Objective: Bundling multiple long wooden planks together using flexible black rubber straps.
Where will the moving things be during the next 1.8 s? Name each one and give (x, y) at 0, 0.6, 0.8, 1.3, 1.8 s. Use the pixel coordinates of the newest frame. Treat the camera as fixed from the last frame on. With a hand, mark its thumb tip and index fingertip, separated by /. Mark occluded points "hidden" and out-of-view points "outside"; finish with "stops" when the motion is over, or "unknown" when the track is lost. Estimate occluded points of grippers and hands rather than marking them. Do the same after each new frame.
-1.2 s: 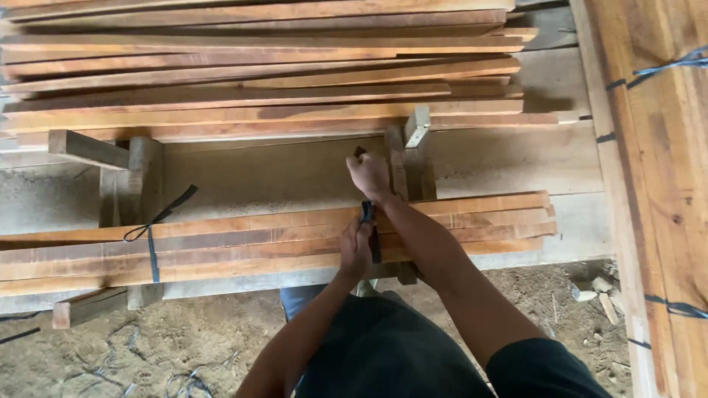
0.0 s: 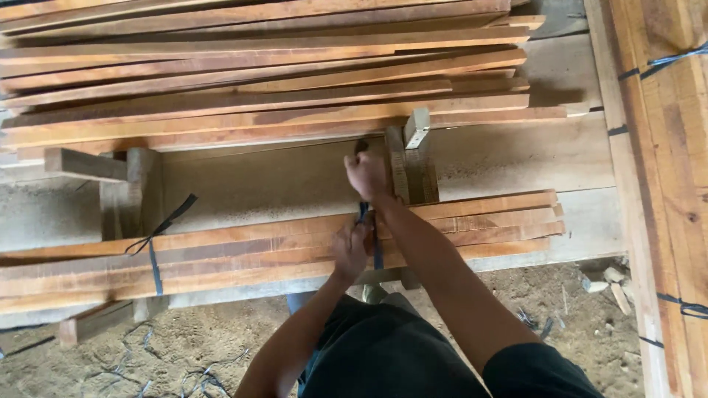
black rubber strap: (364, 210) (357, 207) (357, 197) (355, 209) (347, 205)
left hand: (358, 226)/(370, 237) (350, 216)/(359, 230) (357, 205)/(349, 221) (348, 220)/(355, 230) (337, 213)/(350, 227)

